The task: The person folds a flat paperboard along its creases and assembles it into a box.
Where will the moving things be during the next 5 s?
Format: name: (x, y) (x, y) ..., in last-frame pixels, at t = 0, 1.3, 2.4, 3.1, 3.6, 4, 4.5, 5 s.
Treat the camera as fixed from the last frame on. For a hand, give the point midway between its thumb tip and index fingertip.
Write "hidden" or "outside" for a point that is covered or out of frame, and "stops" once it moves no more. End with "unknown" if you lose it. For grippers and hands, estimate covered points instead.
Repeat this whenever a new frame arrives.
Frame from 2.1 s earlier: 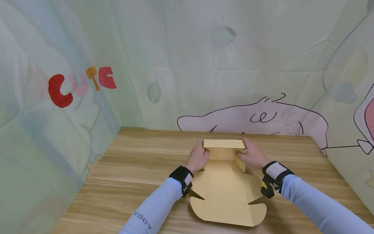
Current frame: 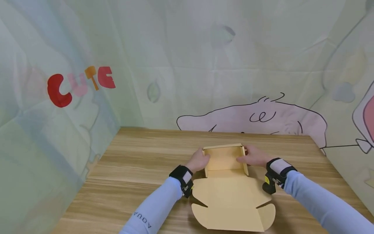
tan paperboard box: (229, 184) (228, 186) (229, 185) (220, 166) (215, 154) (212, 148) (212, 149) (216, 150)
left hand: (209, 150) (211, 151) (214, 153) (199, 144) unknown

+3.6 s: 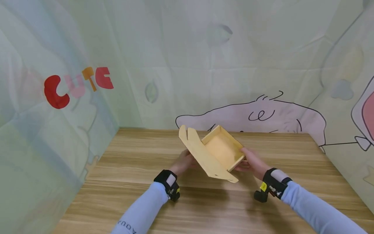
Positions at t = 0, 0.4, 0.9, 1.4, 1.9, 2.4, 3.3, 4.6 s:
tan paperboard box: (214, 153) (211, 147) (211, 148) (215, 149) (219, 146) (221, 144) (221, 142) (225, 156)
right hand: (242, 150) (239, 151) (237, 156) (241, 159) (242, 160) (243, 159) (246, 155) (243, 146)

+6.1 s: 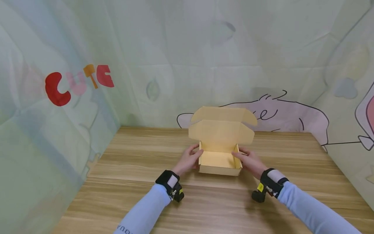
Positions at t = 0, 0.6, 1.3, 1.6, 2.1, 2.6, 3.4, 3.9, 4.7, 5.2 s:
tan paperboard box: (221, 144) (220, 148) (218, 150) (218, 151) (218, 150) (218, 150) (218, 150) (218, 152) (218, 153) (219, 157)
left hand: (205, 147) (204, 151) (197, 143) (195, 135) (197, 131) (197, 131) (205, 132) (205, 135) (204, 139) (205, 143)
right hand: (238, 150) (237, 156) (245, 145) (250, 136) (247, 135) (246, 134) (240, 133) (240, 135) (240, 139) (241, 143)

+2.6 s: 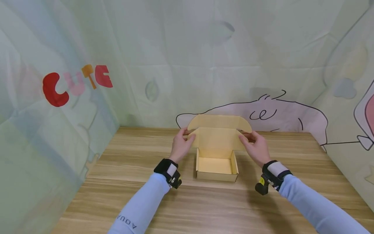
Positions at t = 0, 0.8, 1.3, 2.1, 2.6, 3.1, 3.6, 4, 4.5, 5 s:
tan paperboard box: (217, 150) (217, 150) (217, 152) (217, 153) (218, 157) (217, 160) (218, 161) (217, 161) (217, 164) (217, 166)
left hand: (196, 131) (204, 133) (204, 135) (203, 139) (204, 143) (205, 149) (204, 152) (203, 156) (203, 163) (201, 164)
right hand: (245, 134) (239, 133) (239, 135) (239, 139) (240, 143) (238, 148) (238, 154) (241, 159) (238, 167) (239, 169)

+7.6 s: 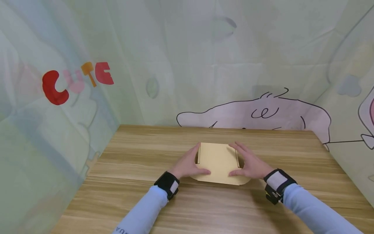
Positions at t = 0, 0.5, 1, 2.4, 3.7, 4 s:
tan paperboard box: (218, 163) (218, 159) (218, 158) (218, 158) (217, 154) (217, 156)
left hand: (209, 156) (209, 156) (209, 156) (209, 161) (203, 141) (202, 142)
right hand: (232, 159) (232, 159) (232, 159) (232, 162) (238, 144) (238, 146)

